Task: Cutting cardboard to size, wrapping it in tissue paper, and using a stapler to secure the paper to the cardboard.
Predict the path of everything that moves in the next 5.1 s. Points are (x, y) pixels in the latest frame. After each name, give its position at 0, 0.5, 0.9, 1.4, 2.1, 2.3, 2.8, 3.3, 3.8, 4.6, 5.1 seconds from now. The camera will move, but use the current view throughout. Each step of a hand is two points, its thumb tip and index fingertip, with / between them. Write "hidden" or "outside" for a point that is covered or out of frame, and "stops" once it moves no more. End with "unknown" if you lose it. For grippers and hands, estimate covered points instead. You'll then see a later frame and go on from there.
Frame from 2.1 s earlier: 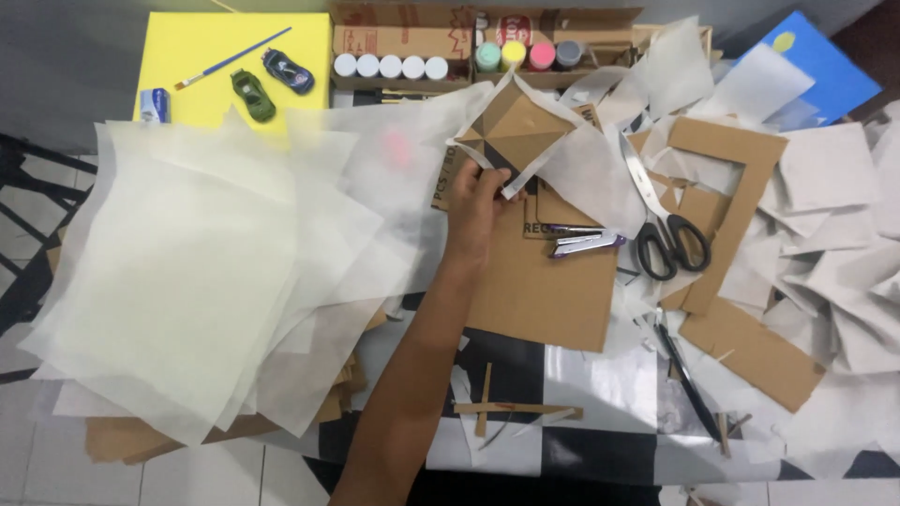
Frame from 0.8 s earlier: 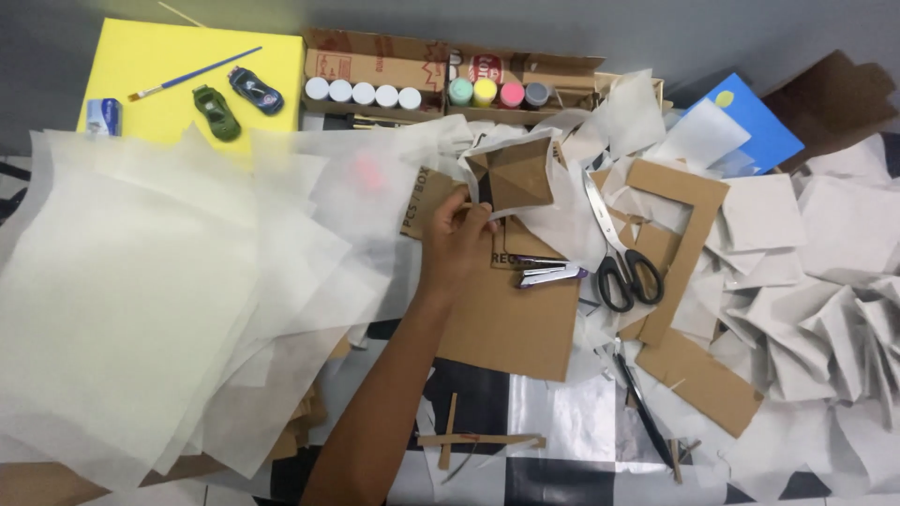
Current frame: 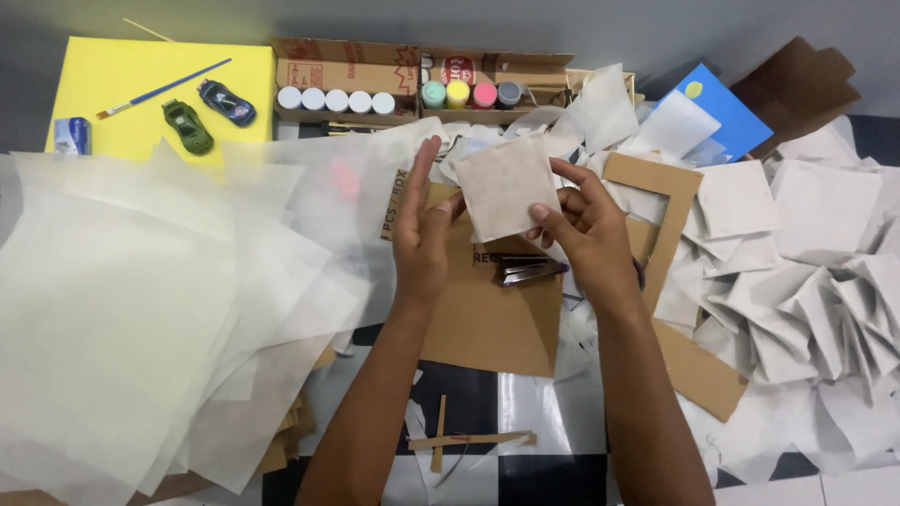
tissue-covered cardboard square: (506, 190) (508, 212) (469, 167) (436, 181) (438, 183) (440, 184) (437, 184) (440, 180) (440, 176) (455, 186) (501, 208)
purple stapler: (530, 270) (530, 270) (539, 270) (559, 222) (520, 265) stops
black-handled scissors: (596, 242) (596, 242) (596, 242) (596, 242) (606, 231) (606, 232) (610, 229) (614, 202) (621, 208) (619, 208) (632, 215)
white tissue paper strip: (551, 163) (551, 163) (551, 163) (551, 163) (551, 163) (551, 163) (551, 163) (551, 163) (551, 163) (522, 223) (591, 226)
C-shaped cardboard offcut: (671, 228) (671, 228) (671, 228) (671, 228) (671, 228) (671, 228) (680, 214) (684, 215) (694, 209) (693, 239) (693, 239)
left hand: (447, 199)/(437, 148) (491, 215)/(478, 197) (464, 196)/(437, 175) (438, 183)/(424, 167) (450, 188)/(428, 173) (452, 186)/(430, 173) (434, 188)/(419, 172) (449, 188)/(426, 165) (436, 184)/(422, 165) (442, 191)/(433, 174) (487, 225)/(486, 186)
right hand: (539, 211)/(550, 164) (543, 219)/(549, 197) (523, 283)/(533, 245) (539, 248)/(554, 211) (591, 260)/(599, 233) (602, 275)/(614, 237) (613, 281)/(616, 244) (608, 253)/(623, 203) (620, 231)/(627, 205) (540, 242)/(574, 186) (560, 226)/(556, 221)

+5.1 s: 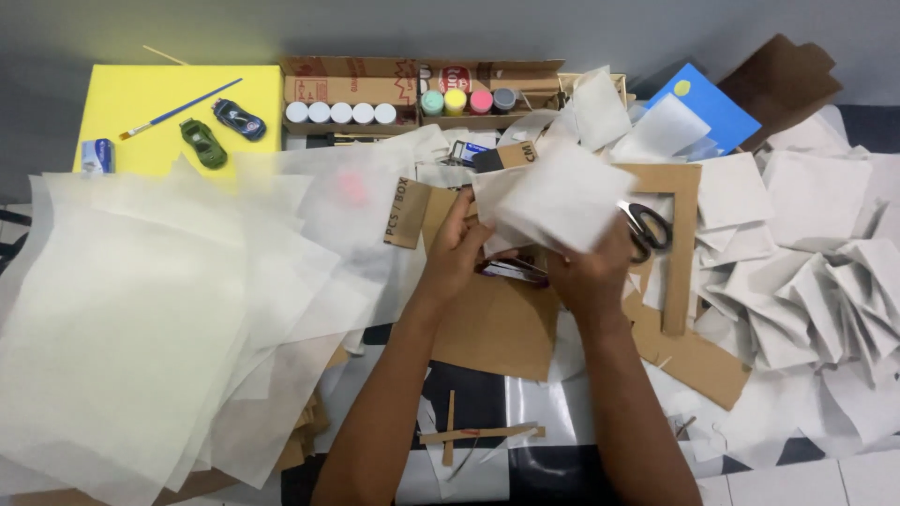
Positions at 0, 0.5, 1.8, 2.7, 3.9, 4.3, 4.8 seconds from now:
tissue-covered cardboard square: (499, 208) (503, 221) (493, 210) (491, 210) (406, 175) (419, 181) (432, 195)
white tissue paper strip: (560, 197) (480, 181) (489, 189) (488, 190) (551, 184) (674, 155) (687, 172)
left hand: (487, 225)/(485, 188) (476, 207)/(470, 185) (481, 207)/(467, 179) (475, 205)/(463, 178) (385, 180)/(378, 167) (422, 192)/(400, 170) (423, 190)/(416, 177)
right hand: (556, 221)/(552, 217) (528, 220)/(547, 185) (527, 220)/(541, 223) (523, 223)/(534, 209) (534, 216)/(593, 171) (647, 194)/(728, 181) (628, 192)/(679, 173)

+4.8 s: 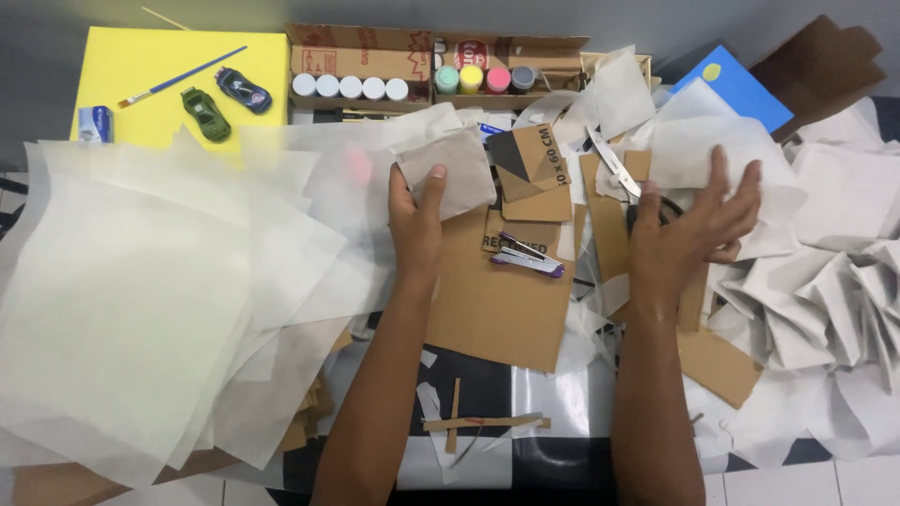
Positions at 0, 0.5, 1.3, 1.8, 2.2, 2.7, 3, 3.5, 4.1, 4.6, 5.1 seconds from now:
tissue-covered cardboard square: (446, 174) (449, 169) (453, 172) (446, 173) (459, 172) (530, 203) (524, 189) (503, 187) (515, 189) (510, 195) (514, 203)
white tissue paper strip: (717, 157) (723, 155) (678, 144) (592, 184) (578, 192) (596, 165) (531, 165) (501, 160) (516, 177) (511, 184) (513, 202)
left hand: (438, 168)/(429, 155) (448, 161)/(435, 149) (447, 162)/(434, 147) (442, 165)/(428, 148) (458, 181)/(431, 153) (513, 202)/(504, 180) (473, 182)/(486, 168) (477, 181)/(470, 160) (494, 189)/(490, 167) (475, 179)/(461, 158) (525, 212)/(519, 168)
right hand: (653, 178)/(708, 158) (625, 192)/(660, 176) (584, 187)/(609, 157) (539, 218)/(544, 220) (618, 204)/(670, 164) (633, 186)/(668, 167) (534, 218)/(527, 226) (511, 260)/(508, 225) (539, 217)/(558, 180) stops

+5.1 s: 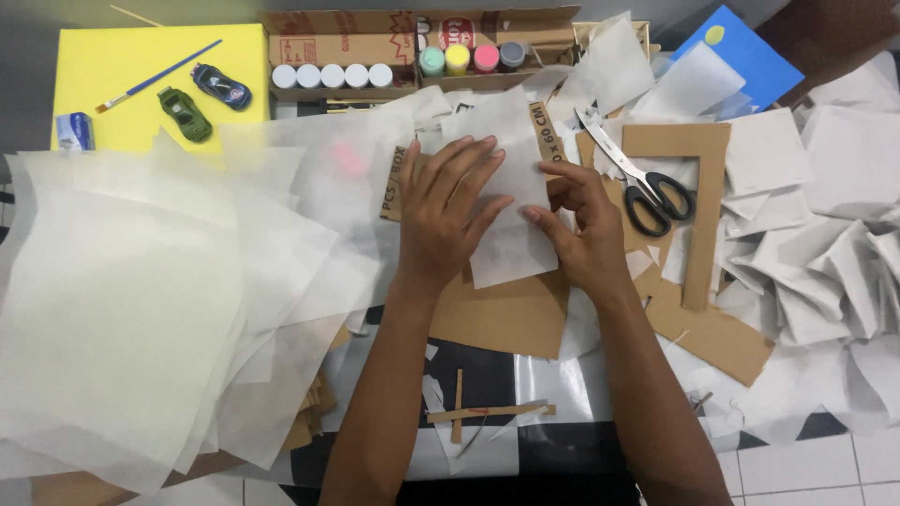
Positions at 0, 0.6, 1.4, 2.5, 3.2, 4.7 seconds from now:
tissue-covered cardboard square: (503, 190) (514, 198) (518, 189) (523, 192) stops
white tissue paper strip: (502, 188) (522, 198) (526, 189) (523, 192) stops
left hand: (515, 198)/(505, 152) (475, 176)/(461, 155) (485, 180)/(471, 164) (497, 189)/(485, 174) (522, 216)/(507, 203) (526, 213)/(516, 194)
right hand: (531, 209)/(548, 164) (556, 200)/(586, 149) (561, 178)/(570, 177) (550, 193)/(567, 164) (542, 210)/(544, 199) (533, 212)/(528, 203)

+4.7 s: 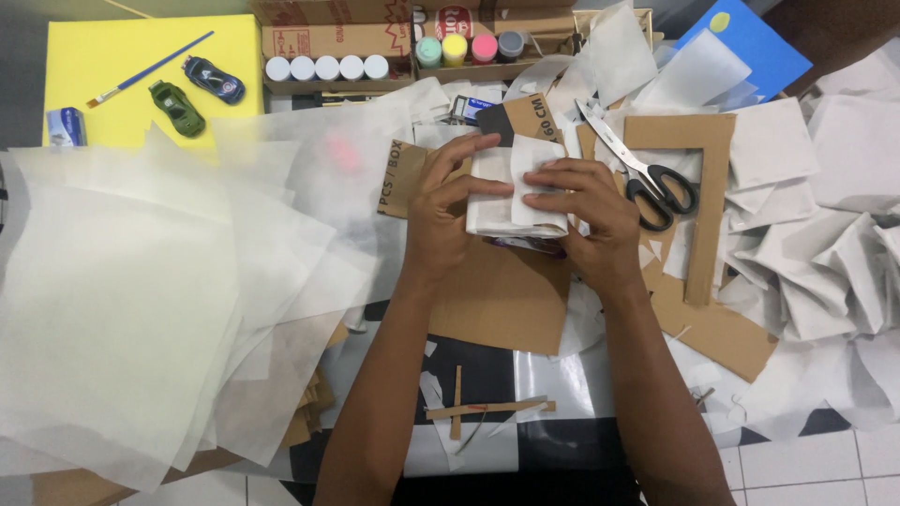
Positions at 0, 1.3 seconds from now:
left hand: (523, 208)/(512, 188) (506, 187)/(493, 179)
right hand: (529, 207)/(524, 198) (549, 192)/(558, 169)

